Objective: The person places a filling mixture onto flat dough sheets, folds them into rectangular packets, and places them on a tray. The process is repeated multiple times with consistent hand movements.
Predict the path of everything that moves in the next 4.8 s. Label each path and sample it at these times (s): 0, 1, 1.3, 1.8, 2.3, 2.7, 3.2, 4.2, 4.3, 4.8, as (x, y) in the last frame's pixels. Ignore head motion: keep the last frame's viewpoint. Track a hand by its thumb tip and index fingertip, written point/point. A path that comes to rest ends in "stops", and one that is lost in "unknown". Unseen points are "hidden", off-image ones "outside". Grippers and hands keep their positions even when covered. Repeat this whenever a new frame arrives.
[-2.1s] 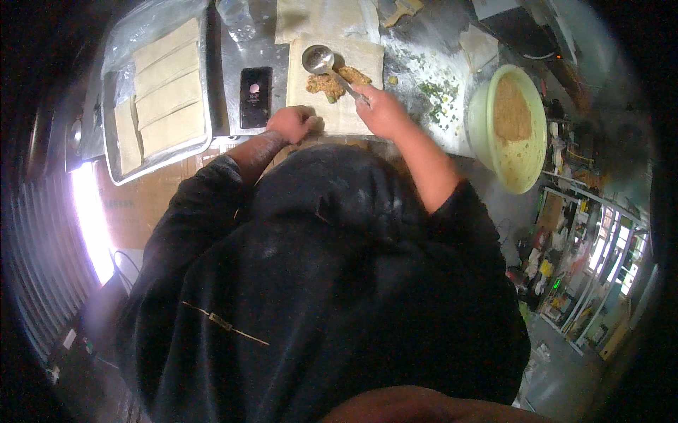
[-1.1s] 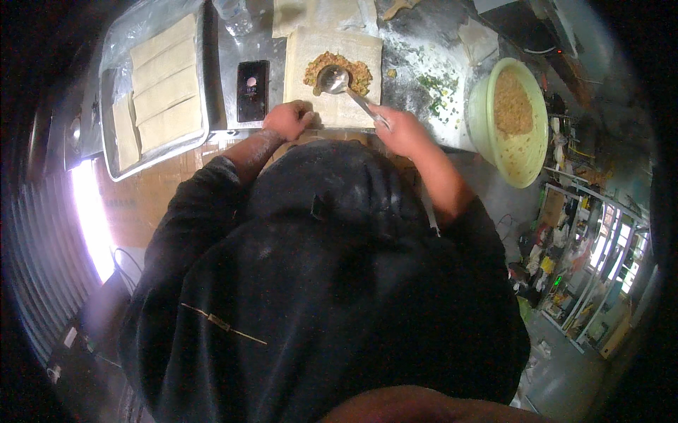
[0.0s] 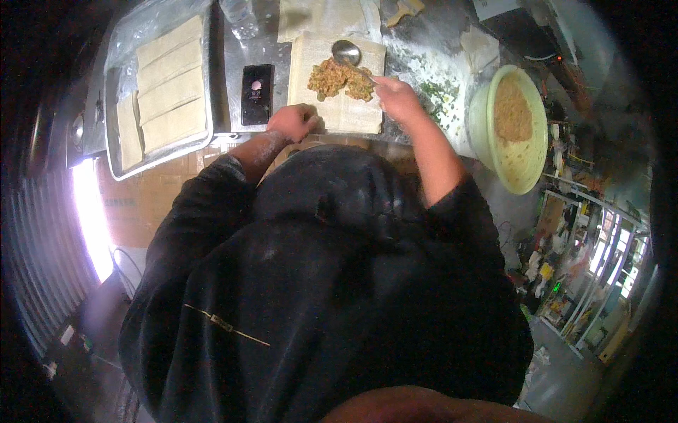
metal ladle: (355, 62) (328, 91) (381, 92) (431, 103) (512, 138) (498, 135) (501, 140) (500, 107) (470, 78) (396, 73)
left hand: (317, 119)/(314, 117) (317, 118)/(312, 117) (317, 117)/(314, 118) (313, 115)/(311, 119) (298, 114)/(292, 115) (294, 115)/(283, 113) (287, 115)/(278, 113) (306, 115)/(299, 114) (308, 114)/(300, 113) (315, 119)/(311, 119)
right hand: (375, 90)/(372, 83) (361, 118)/(357, 107) (396, 124)/(393, 113) (442, 156)/(443, 137) (507, 162)/(510, 152) (500, 161)/(499, 151) (504, 165)/(501, 153) (510, 162)/(505, 143) (476, 144)/(475, 122) (408, 128)/(408, 107)

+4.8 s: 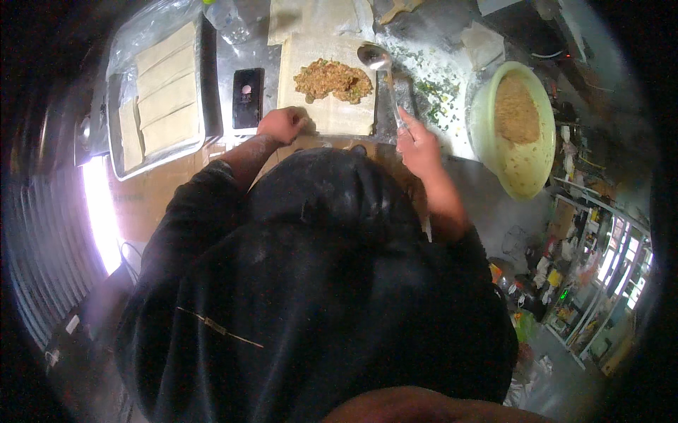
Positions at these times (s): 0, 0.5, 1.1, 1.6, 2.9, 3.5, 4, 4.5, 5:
metal ladle: (385, 72) (362, 91) (349, 80) (367, 92) (379, 87) (344, 76) (361, 71) (330, 100) (366, 82)
right hand: (398, 129)/(399, 107) (382, 124)/(378, 110) (369, 106)/(367, 93) (387, 121)/(384, 110) (402, 115)/(397, 107) (372, 121)/(361, 101) (378, 116)/(375, 95) (361, 128)/(354, 115) (384, 129)/(383, 106)

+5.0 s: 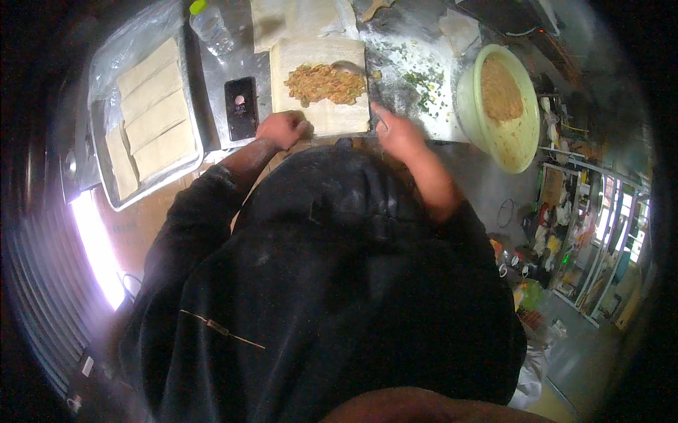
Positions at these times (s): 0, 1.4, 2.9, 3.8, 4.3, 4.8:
thin dough sheet: (320, 89) (319, 87) (323, 97) (321, 67) (329, 76) (328, 85)
left hand: (307, 123)/(302, 124) (299, 132)/(297, 123) (326, 113)/(319, 80) (304, 44)/(297, 45) (298, 62)/(297, 58) (314, 96)/(315, 68)
right hand: (380, 123)/(377, 102) (494, 117)/(499, 109) (331, 114)/(326, 83) (353, 55)/(347, 42) (361, 68)/(359, 61) (358, 95)/(355, 90)

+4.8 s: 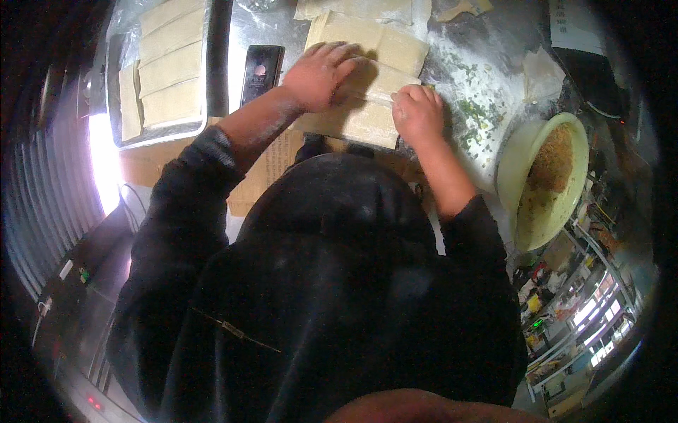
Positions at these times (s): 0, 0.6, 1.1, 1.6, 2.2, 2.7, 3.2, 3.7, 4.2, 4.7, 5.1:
thin dough sheet: (368, 82) (362, 90) (368, 80) (363, 84) (364, 98) (355, 125) (339, 138) (364, 171) (230, 103) (127, 93) (141, 69)
left hand: (348, 90)/(359, 58) (350, 119)/(357, 81) (361, 95)/(371, 53) (355, 103)/(365, 67) (341, 95)/(345, 82) (292, 104)/(307, 84) (297, 128)/(304, 131) (331, 157)/(330, 159) (181, 102)/(199, 90) (107, 87)/(131, 63) (124, 63)/(148, 43)
right hand: (398, 104)/(397, 97) (358, 129)/(365, 90) (367, 91)/(386, 55) (357, 107)/(371, 71) (383, 114)/(391, 101) (457, 121)/(426, 102) (381, 140)/(374, 128) (406, 172)/(398, 162) (271, 89)/(277, 77) (169, 44)/(180, 26) outside

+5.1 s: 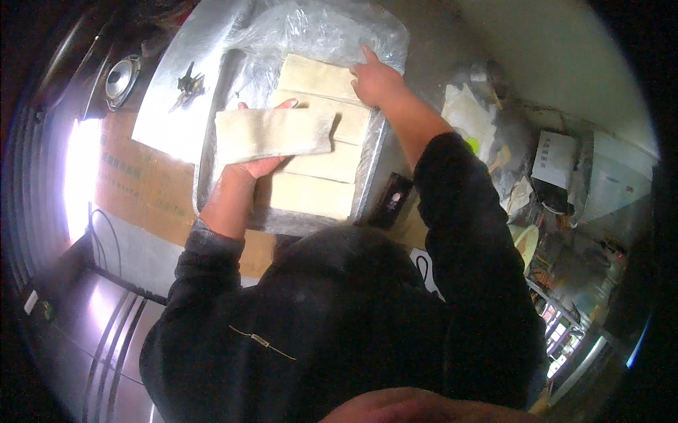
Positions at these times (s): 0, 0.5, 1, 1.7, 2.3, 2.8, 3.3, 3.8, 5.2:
thin dough sheet: (275, 133) (340, 70) (340, 44) (334, 71) hidden hidden hidden hidden hidden
thin dough sheet: (418, 227) (418, 227) (418, 227) (418, 227) (418, 227) (418, 227) (461, 238) (453, 227) (490, 247)
clear plastic sheet: (328, 34) (329, 17) (326, 13) (332, 39) stops
left hand: (240, 104)/(294, 104) (320, 40)/(358, 50) (299, 10)/(310, 13) (314, 177)/(307, 148) (402, 238)/(416, 224) (410, 231)/(417, 221) (407, 232)/(411, 218) (395, 224)/(399, 213) (492, 192)/(487, 185)
right hand: (357, 83)/(358, 72) (393, 11)/(406, 2) (371, 40)/(382, 29) (411, 235)/(412, 230) (433, 276)/(425, 273) (436, 292)/(424, 285) (433, 250)/(435, 242) (428, 245)/(432, 234) (515, 226)/(512, 215)

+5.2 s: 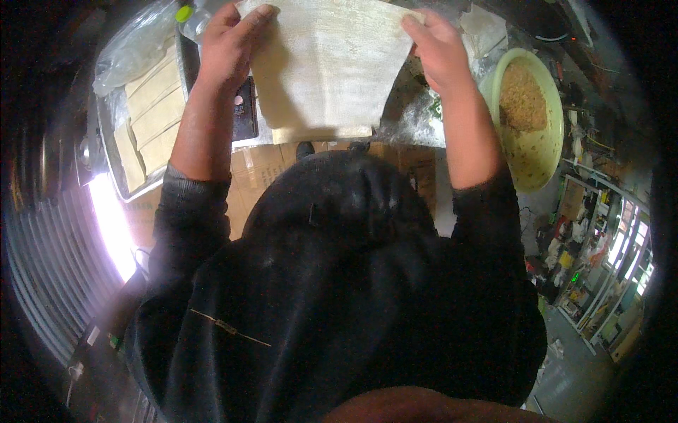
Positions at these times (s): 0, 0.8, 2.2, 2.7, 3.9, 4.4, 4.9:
metal ladle: hidden hidden (510, 131) (531, 117) (511, 136) (507, 135) (506, 144)
thin dough sheet: (326, 63) (322, 86) (326, 81) stops
left hand: (258, 10)/(264, 11) (284, 86)/(277, 87) (314, 132)/(315, 123) (295, 133)/(297, 125) (306, 114)/(306, 122) (298, 129)/(294, 124) (303, 113)/(299, 124)
right hand: (405, 22)/(397, 14) (364, 86)/(369, 83) (506, 160)/(504, 152) (516, 147)/(520, 131) (508, 161)/(505, 148) (508, 164)/(503, 151) (511, 167)/(506, 155)

